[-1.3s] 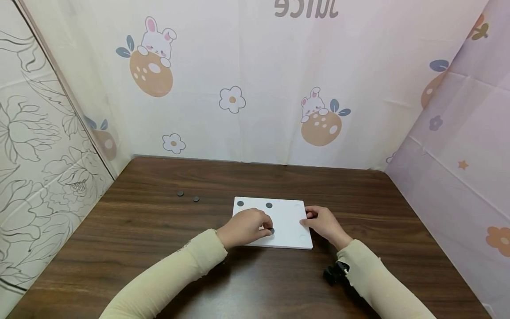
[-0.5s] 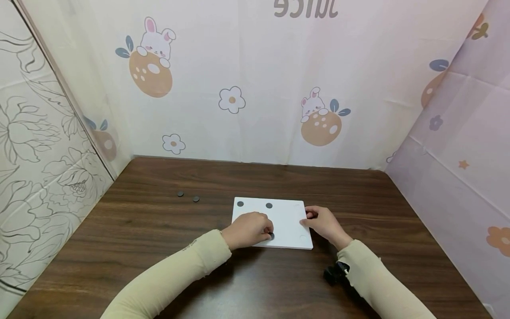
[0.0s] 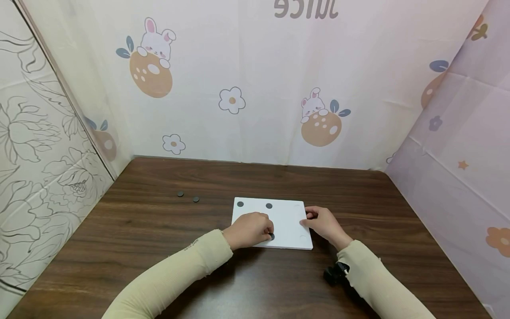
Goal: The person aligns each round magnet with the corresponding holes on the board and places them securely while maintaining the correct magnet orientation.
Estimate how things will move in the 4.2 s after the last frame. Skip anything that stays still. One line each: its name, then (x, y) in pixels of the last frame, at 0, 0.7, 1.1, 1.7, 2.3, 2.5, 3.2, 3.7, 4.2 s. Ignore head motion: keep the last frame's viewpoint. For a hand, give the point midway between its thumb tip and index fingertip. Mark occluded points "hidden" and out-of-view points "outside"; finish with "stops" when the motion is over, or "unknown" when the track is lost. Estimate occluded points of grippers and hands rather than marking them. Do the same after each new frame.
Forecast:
left hand: (278, 238) (278, 239) (278, 238) (277, 238) (270, 227) (263, 221) (238, 206) (216, 195) (202, 192)

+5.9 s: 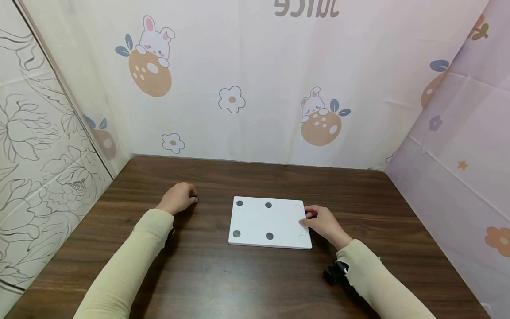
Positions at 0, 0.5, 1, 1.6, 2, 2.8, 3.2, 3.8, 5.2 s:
round dark gray magnet: (195, 198) (195, 198) (195, 198) (198, 198) (205, 196) (233, 196) (248, 198) (266, 201) (293, 202)
left hand: (203, 199) (201, 200) (201, 200) (203, 198) (210, 197) (240, 197) (255, 201) (274, 204) (300, 203)

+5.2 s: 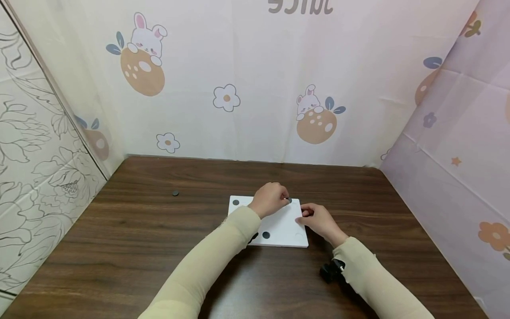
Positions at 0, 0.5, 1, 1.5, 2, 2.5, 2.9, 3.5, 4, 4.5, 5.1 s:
left hand: (296, 201) (300, 202) (301, 204) (301, 205) (301, 206) (307, 204) (298, 201) (274, 190) (249, 188) (221, 186) (193, 183)

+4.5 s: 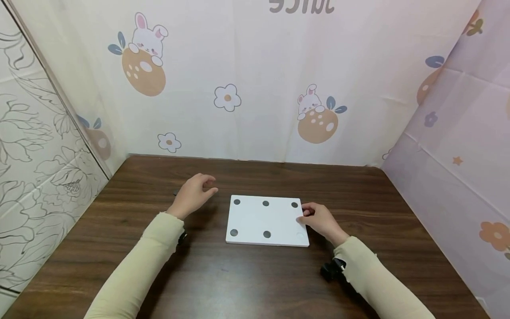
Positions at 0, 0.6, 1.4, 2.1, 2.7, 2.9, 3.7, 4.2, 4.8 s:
round dark gray magnet: (175, 192) hidden hidden (176, 193) (177, 194) (177, 193) (179, 195) (186, 197) (202, 199)
left hand: (223, 186) (195, 183) (183, 187) (183, 191) (183, 194) (183, 194) (185, 196) (192, 196) (209, 200)

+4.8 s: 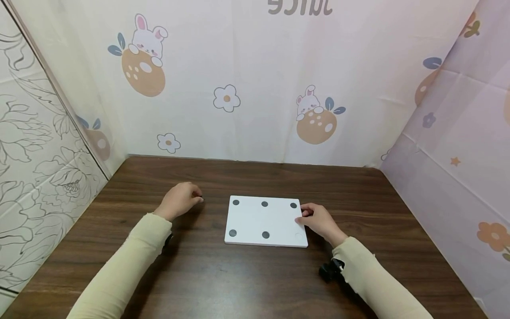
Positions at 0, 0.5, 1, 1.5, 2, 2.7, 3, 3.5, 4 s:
round dark gray magnet: (201, 199) (216, 203) (230, 207) (242, 213) (258, 218) (285, 228) (295, 233) (301, 236) (301, 236)
left hand: (208, 200) (223, 204) (237, 210) (249, 217) (266, 221) (293, 231) (303, 235) (307, 239) (307, 239)

